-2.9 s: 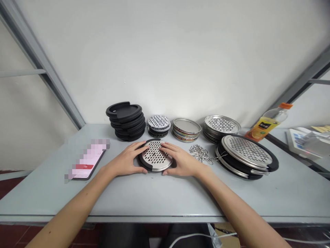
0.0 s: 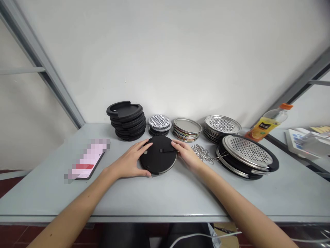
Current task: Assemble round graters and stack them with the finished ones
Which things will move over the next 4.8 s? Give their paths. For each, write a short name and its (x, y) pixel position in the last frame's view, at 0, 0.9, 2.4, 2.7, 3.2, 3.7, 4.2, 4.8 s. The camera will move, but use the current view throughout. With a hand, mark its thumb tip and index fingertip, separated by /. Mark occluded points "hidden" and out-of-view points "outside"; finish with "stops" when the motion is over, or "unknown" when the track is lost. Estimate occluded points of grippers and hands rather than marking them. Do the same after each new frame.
round metal grater with black cover: (158, 155) (158, 158) (162, 162) (160, 163) (163, 158) (163, 158) (164, 159) (165, 159)
left hand: (150, 176)/(153, 143) (149, 176)/(150, 143) (146, 160)/(150, 154) (150, 176)/(158, 153) (159, 167)/(159, 152) (158, 147)/(155, 153) (160, 152)/(161, 144) (161, 153)/(162, 147)
right hand: (170, 142)/(165, 142) (166, 155)/(164, 144) (162, 159)/(161, 146) (160, 161)/(158, 146) (184, 145)/(185, 144) (180, 147)/(175, 140) (179, 147)/(177, 148) (177, 146)/(175, 146)

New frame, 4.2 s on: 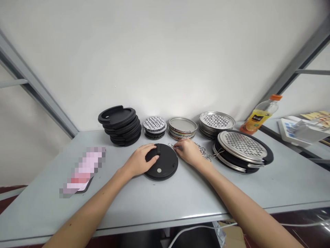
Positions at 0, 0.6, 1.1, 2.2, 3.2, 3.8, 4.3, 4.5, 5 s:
round metal grater with black cover: (161, 162) (163, 163) (163, 163) (164, 164) (164, 164) (165, 165) (167, 168) (167, 170) (166, 171)
small metal wire clip: (171, 145) (174, 146) (174, 143) (171, 143) (179, 137) (177, 137) (176, 137) (176, 137) (166, 143)
left hand: (157, 156)/(157, 147) (158, 156)/(159, 150) (158, 158)/(159, 150) (159, 159)/(159, 152) (160, 160)/(159, 152) (159, 160)/(158, 149) (161, 167)/(161, 151) (162, 169)/(161, 154) (156, 155)/(159, 154)
right hand: (176, 148)/(174, 149) (174, 148)/(172, 147) (176, 143)/(173, 141) (171, 142)/(168, 140) (179, 134)/(173, 136) (178, 138)/(172, 136) (177, 136)/(171, 135) (177, 136)/(173, 136) (167, 144)/(165, 141)

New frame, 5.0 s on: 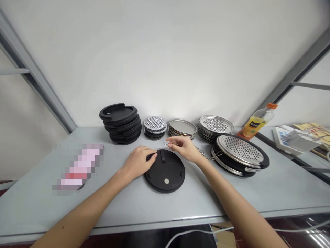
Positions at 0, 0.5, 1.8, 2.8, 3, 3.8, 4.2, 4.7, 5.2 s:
round metal grater with black cover: (165, 171) (165, 171) (161, 165) stops
small metal wire clip: (167, 143) (160, 144) (158, 144) (159, 145) hidden hidden hidden (159, 145) (159, 145)
left hand: (155, 154)/(158, 153) (158, 154)/(160, 150) (158, 148)/(159, 143) (160, 152)/(158, 146) stops
right hand: (168, 144)/(165, 141) (164, 145)/(160, 145) (163, 146)/(158, 144) (163, 146)/(158, 146) (163, 146)/(157, 146) (163, 146)/(157, 146) (162, 147)/(156, 146) (163, 147)/(156, 144) (164, 147)/(158, 147)

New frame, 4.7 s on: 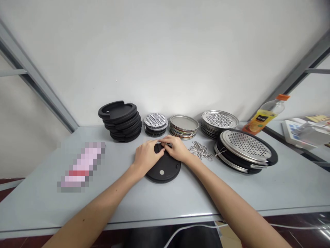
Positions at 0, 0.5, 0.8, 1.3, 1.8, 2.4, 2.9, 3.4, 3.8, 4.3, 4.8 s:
left hand: (160, 148)/(159, 142) (160, 149)/(159, 143) (161, 149)/(160, 143) (161, 149)/(159, 143) (161, 148)/(159, 144) (161, 146)/(158, 148) (160, 148)/(161, 145) (160, 149)/(159, 135) (156, 185)/(163, 146) (155, 190)/(164, 152) (157, 184)/(164, 150)
right hand: (163, 144)/(156, 142) (164, 144)/(158, 144) (164, 144)/(158, 144) (164, 143)/(157, 143) (164, 144)/(158, 145) (164, 146)/(160, 148) (167, 144)/(160, 146) (167, 143)/(163, 141) (171, 141)/(164, 141) (168, 143)/(165, 142) (168, 141)/(165, 140)

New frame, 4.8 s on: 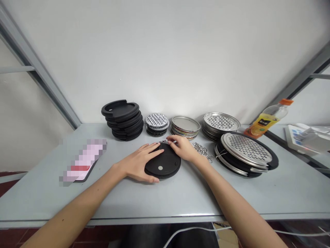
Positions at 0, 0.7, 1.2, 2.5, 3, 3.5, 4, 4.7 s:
round metal grater with black cover: (162, 161) (157, 144) (158, 141) (164, 138) (167, 147) (166, 153) (159, 144) (160, 146)
small metal wire clip: (166, 142) hidden hidden (171, 157) (176, 166) (174, 162) (172, 157) (155, 141)
left hand: (157, 182)/(164, 149) (151, 148)/(158, 141) (144, 134)/(149, 140) (143, 139)/(144, 125) (150, 150)/(155, 137) (147, 149)/(154, 144) (148, 146)/(152, 141) (149, 150)/(152, 141)
right hand: (169, 141)/(166, 140) (177, 128)/(164, 136) (168, 138)/(167, 135) (176, 130)/(172, 132) (172, 136)/(169, 136) (169, 137)/(164, 140) (174, 145)/(161, 139) (164, 151)/(158, 142)

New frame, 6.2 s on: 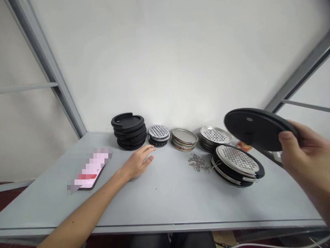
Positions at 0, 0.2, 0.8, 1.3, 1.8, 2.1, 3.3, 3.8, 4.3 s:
round metal grater with black cover: (227, 142) (260, 141) (241, 155) (240, 154) (245, 156) stops
left hand: (153, 156)/(157, 150) (154, 158)/(158, 154) (154, 159)/(158, 158) (156, 161)/(158, 160) (155, 162)/(158, 157) (155, 164)/(157, 155) (158, 165)/(159, 158) (158, 165)/(159, 159) (158, 165)/(159, 155)

